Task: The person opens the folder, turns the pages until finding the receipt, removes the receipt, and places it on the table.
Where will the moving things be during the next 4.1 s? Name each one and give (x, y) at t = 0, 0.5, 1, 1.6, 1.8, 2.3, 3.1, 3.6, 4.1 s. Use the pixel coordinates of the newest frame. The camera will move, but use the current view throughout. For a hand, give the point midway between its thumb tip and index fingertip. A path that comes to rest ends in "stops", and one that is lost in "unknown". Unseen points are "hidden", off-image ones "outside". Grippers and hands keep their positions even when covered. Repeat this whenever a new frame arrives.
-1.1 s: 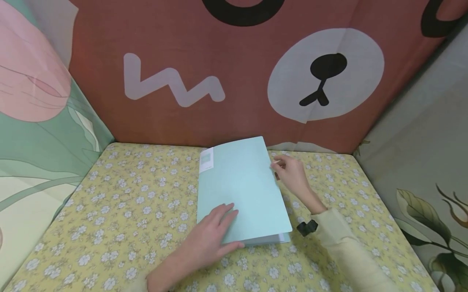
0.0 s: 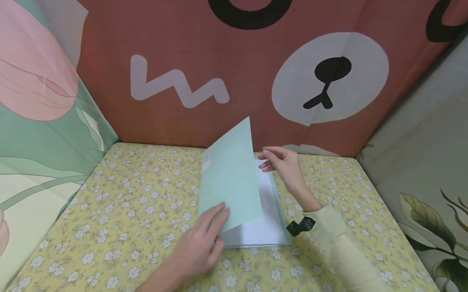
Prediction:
light blue folder: (231, 185) (211, 182) (197, 190) (194, 193) (192, 195) stops
left hand: (226, 223) (203, 207) (169, 193) (145, 194) (140, 193) (133, 196) (171, 209) stops
right hand: (265, 150) (268, 153) (273, 157) (275, 165) (273, 167) (272, 172) (273, 174) stops

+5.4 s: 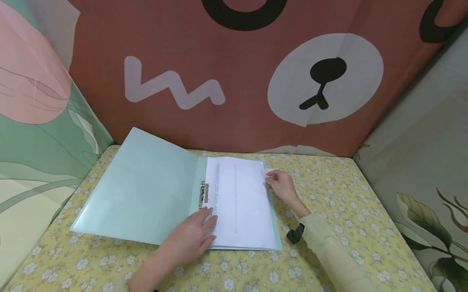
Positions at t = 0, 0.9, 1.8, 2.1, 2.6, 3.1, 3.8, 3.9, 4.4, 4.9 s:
white sheet with a narrow printed strip: (236, 202) (236, 202) (236, 202) (237, 200) (237, 200) (238, 197) (234, 191) (234, 192) (229, 186) (207, 183)
left hand: (217, 227) (223, 235) unknown
right hand: (268, 177) (268, 177) (268, 176) (267, 175) (268, 172) (265, 170) (258, 163) (257, 163) (256, 161) (263, 161)

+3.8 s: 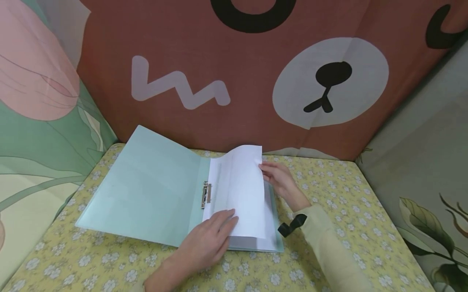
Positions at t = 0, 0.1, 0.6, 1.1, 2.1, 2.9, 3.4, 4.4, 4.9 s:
white sheet with a narrow printed strip: (238, 192) (237, 192) (233, 187) (211, 183) (195, 182) (176, 190) stops
left hand: (236, 228) (236, 229) (232, 226) (222, 219) (206, 218) (200, 218) (204, 220) stops
right hand: (261, 165) (260, 164) (259, 162) (267, 162) (276, 163) (277, 165) (277, 168) (274, 174) (273, 174)

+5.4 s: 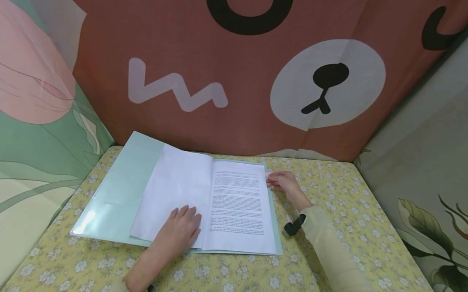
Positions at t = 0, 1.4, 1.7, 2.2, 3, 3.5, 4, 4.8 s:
right hand: (271, 176) (269, 165) (266, 167) (266, 168) (266, 162) (264, 167) (261, 167) (251, 160)

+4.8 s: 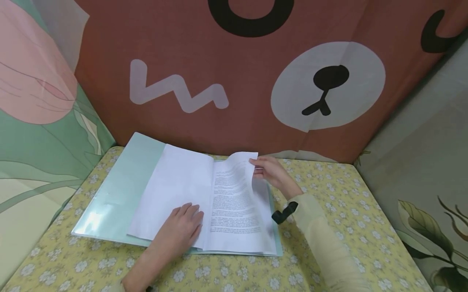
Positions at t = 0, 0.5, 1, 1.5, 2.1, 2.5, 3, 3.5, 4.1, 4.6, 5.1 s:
white sheet with dense paragraphs: (235, 203) (230, 201) (223, 198) (215, 193) (212, 194) (209, 197) (196, 198) (188, 198) (180, 198) stops
left hand: (204, 221) (214, 215) (225, 225) (229, 233) (222, 242) (210, 241) (191, 244) (175, 244) (162, 244) (156, 239) (158, 239)
right hand: (251, 161) (245, 156) (237, 152) (229, 151) (223, 153) (225, 151) (256, 145) (267, 149) (276, 158) (277, 166) (275, 168)

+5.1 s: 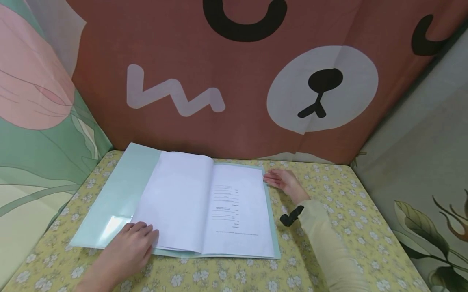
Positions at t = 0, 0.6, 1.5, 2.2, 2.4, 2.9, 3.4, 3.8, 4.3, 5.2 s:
white sheet with sparse text: (238, 210) (238, 210) (238, 208) (238, 208) (238, 208) (239, 207) (238, 203) (234, 200) (227, 198) (215, 198)
left hand: (155, 243) (169, 230) (196, 225) (195, 226) (194, 226) (193, 226) (188, 224) (187, 224) (185, 223) (190, 207)
right hand: (272, 170) (266, 172) (264, 174) (263, 172) (264, 171) (263, 169) (261, 161) (256, 154) (248, 148) (229, 149)

